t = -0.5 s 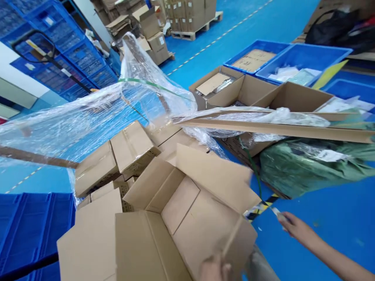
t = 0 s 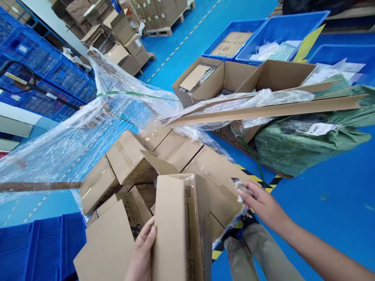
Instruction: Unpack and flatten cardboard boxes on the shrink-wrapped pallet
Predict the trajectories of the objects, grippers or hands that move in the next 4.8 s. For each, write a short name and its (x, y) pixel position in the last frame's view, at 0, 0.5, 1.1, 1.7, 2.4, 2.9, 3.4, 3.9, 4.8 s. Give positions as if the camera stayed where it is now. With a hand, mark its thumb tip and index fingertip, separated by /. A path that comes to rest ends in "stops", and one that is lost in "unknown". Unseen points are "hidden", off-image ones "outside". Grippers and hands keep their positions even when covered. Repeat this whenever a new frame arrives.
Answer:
printed brown cardboard box: (179, 222) (171, 232) (161, 245) (158, 250) (160, 249) (160, 245) (160, 241) (159, 238) (158, 242)
small box cutter: (240, 186) (204, 194) (201, 184) (195, 185) (195, 187) (198, 230) (201, 274) outside (203, 240)
right hand: (238, 191)/(236, 191) (208, 199)/(200, 193) (201, 190)/(198, 180) (195, 190)/(197, 181) (195, 191)/(197, 182) (191, 239)/(198, 230) outside/(200, 264) outside (218, 255)/(213, 245)

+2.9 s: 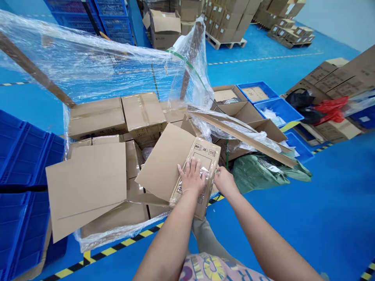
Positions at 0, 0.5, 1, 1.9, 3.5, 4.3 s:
printed brown cardboard box: (183, 170) (184, 168) (184, 166) (185, 167) (200, 182) (198, 177)
small box cutter: (217, 169) (211, 189) (206, 218) (225, 170) (216, 174) (187, 166)
right hand: (212, 171)/(213, 171) (212, 190)/(209, 186) (207, 225)/(202, 218) (233, 177)/(227, 175) (219, 176)/(216, 180) (192, 168)/(189, 171)

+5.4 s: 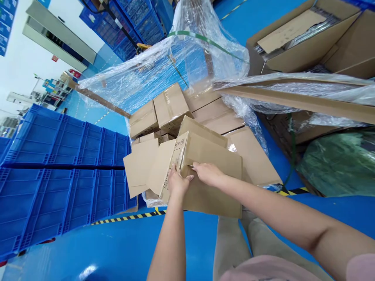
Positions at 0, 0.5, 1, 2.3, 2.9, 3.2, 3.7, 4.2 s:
printed brown cardboard box: (202, 172) (203, 167) (204, 164) (201, 164) (201, 163) (201, 164) (200, 164) (197, 165)
small box cutter: (192, 166) (217, 173) (237, 178) (254, 178) (243, 154) (242, 155) (241, 160) (240, 174)
right hand: (195, 169)/(196, 170) (220, 174)/(219, 175) (239, 178)/(238, 179) (253, 178)/(251, 179) (243, 154)/(242, 157) (240, 153)/(240, 157) (240, 158)/(241, 162) (239, 173)/(239, 176)

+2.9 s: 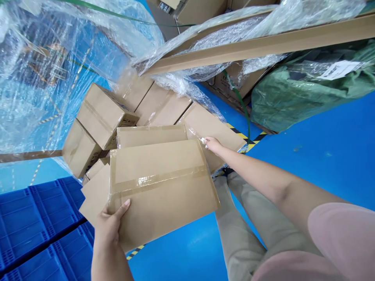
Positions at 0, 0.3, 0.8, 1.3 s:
small box cutter: (203, 141) (203, 143) (205, 150) (210, 165)
right hand: (204, 141)/(204, 144) (200, 141)/(202, 145) (202, 148)/(205, 151) (208, 166)/(210, 168)

